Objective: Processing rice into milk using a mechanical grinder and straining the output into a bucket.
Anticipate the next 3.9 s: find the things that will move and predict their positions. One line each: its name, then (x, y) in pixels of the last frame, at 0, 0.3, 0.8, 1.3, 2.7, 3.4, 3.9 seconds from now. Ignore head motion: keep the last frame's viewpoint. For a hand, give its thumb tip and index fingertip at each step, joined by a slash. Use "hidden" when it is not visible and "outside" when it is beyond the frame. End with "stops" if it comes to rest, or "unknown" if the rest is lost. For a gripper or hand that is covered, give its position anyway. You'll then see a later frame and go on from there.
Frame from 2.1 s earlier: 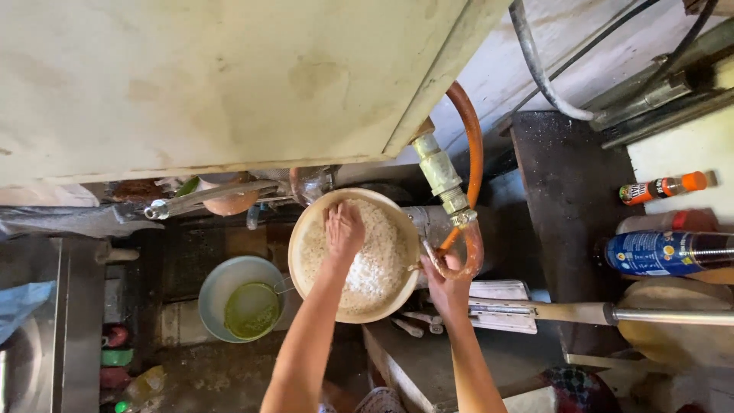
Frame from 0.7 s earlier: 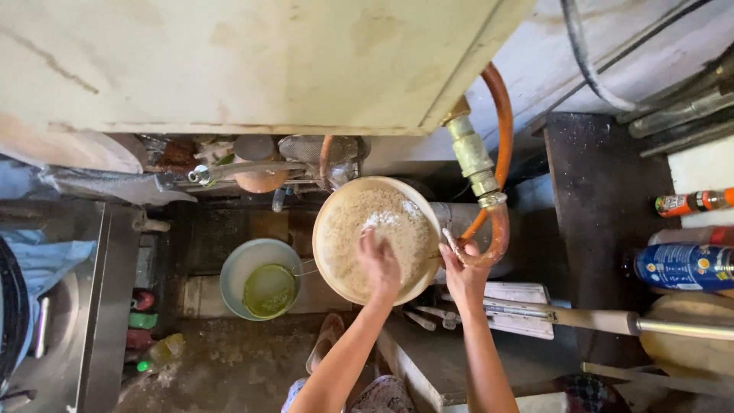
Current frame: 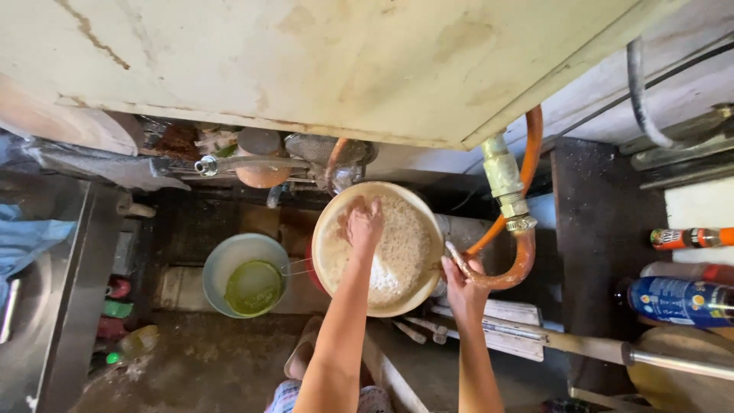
left hand: (378, 196)/(366, 199) (418, 246)/(404, 243) (396, 273)/(401, 251) (398, 272)/(395, 248) (193, 269)/(186, 271) (244, 260)/(244, 256) (238, 273)/(245, 262)
right hand: (443, 259)/(454, 259) (445, 258)/(453, 258) (437, 281)/(439, 275) (392, 255)/(389, 247) (273, 393)/(277, 394) (277, 295)/(284, 291) (255, 291)/(270, 275)

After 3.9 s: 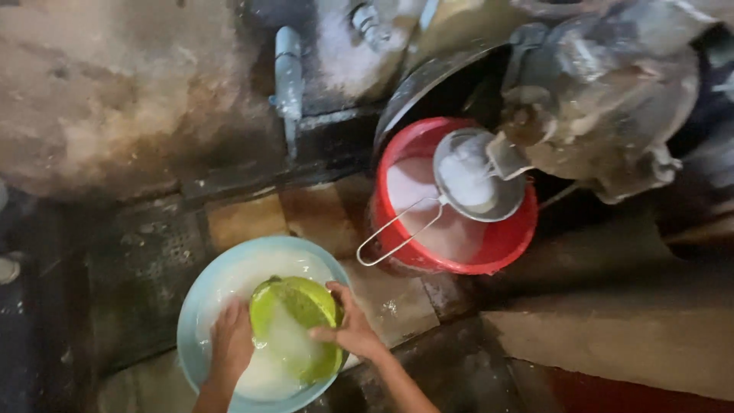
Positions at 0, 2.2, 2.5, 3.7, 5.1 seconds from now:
green plastic colander: (296, 328) (299, 294) (300, 306) (311, 304) (312, 299)
left hand: (241, 330)/(246, 304) (255, 315)/(255, 323) (295, 305)/(292, 305) (267, 313)/(257, 312) (266, 314)/(258, 311)
right hand: (310, 335)/(324, 290) (294, 294)/(316, 264) (310, 294)/(329, 283) (341, 298)/(348, 283) (338, 290)/(345, 276)

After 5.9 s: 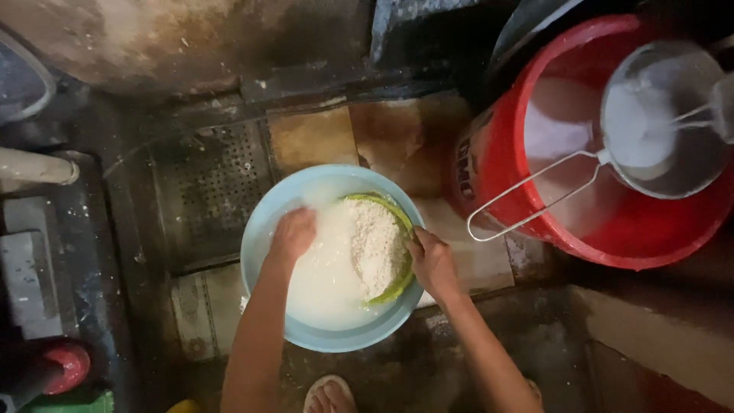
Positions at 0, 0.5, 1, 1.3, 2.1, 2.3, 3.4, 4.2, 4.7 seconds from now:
green plastic colander: (378, 248) (372, 246) (371, 234) (370, 246) (370, 244) (375, 235) (370, 247) stops
left hand: (312, 215)/(313, 218) (306, 247)/(305, 258) (396, 250)/(382, 225) (320, 230)/(318, 217) (341, 257)/(324, 253) (384, 244)/(367, 221) (307, 212)/(311, 212) (321, 239)/(322, 237) (295, 246)/(292, 233)

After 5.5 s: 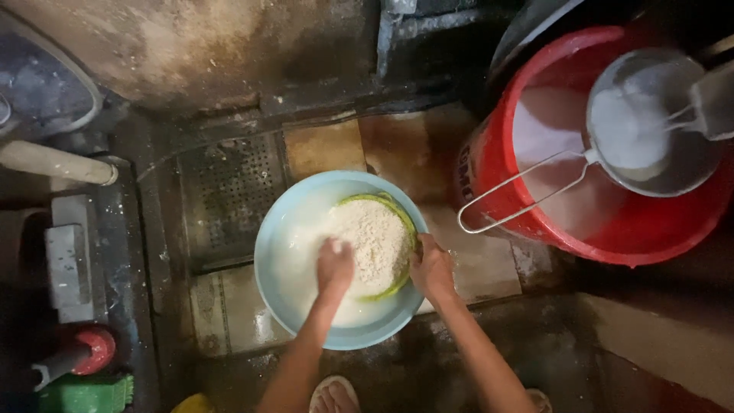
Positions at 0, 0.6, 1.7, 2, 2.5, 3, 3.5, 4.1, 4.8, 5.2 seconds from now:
metal sieve with wire handle: (649, 126) (649, 126) (649, 126) (649, 126) (649, 126) (649, 126) (640, 141) (636, 141) (673, 143) (650, 139)
left hand: (348, 243)/(338, 242) (307, 263)/(305, 250) (301, 247)/(309, 219) unknown
right hand: (414, 252)/(419, 237) (410, 254)/(419, 233) (298, 272)/(289, 273) unknown

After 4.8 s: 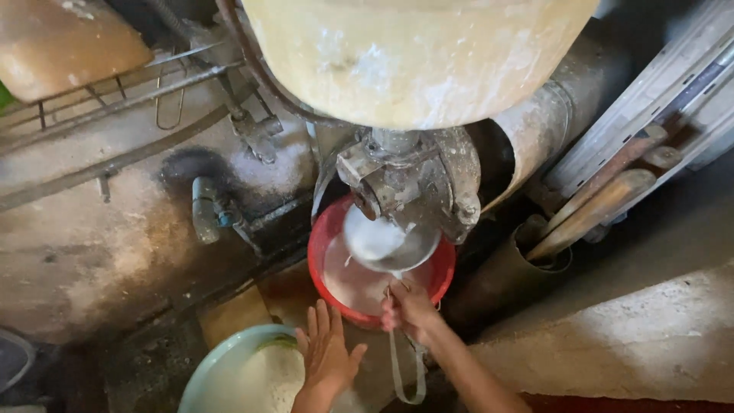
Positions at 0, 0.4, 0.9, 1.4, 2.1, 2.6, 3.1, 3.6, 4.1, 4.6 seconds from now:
left hand: (362, 343)/(332, 306) (367, 356)/(340, 315) (368, 357)/(343, 320) (366, 358)/(341, 322) (366, 359)/(342, 326) (365, 370)/(349, 333) (366, 372)/(349, 332) (367, 373)/(351, 334) (348, 270)/(329, 260) (329, 228)/(307, 219)

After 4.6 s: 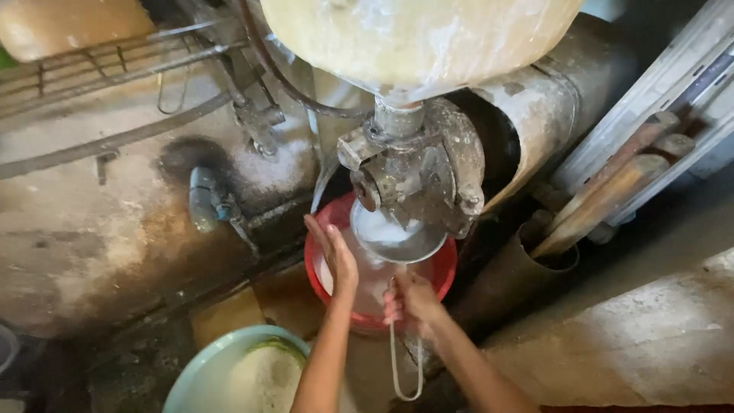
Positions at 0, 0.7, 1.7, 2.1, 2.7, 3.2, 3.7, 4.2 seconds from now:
metal sieve with wire handle: (398, 234) (396, 237) (403, 239) (382, 238) (404, 236) (401, 235) stops
left hand: (329, 225)/(307, 217) (319, 229)/(327, 232) (321, 222)/(331, 235) (322, 221)/(330, 228) (325, 225)/(323, 232) (321, 217)/(313, 213) (365, 130)/(360, 139) (334, 127)/(343, 137)

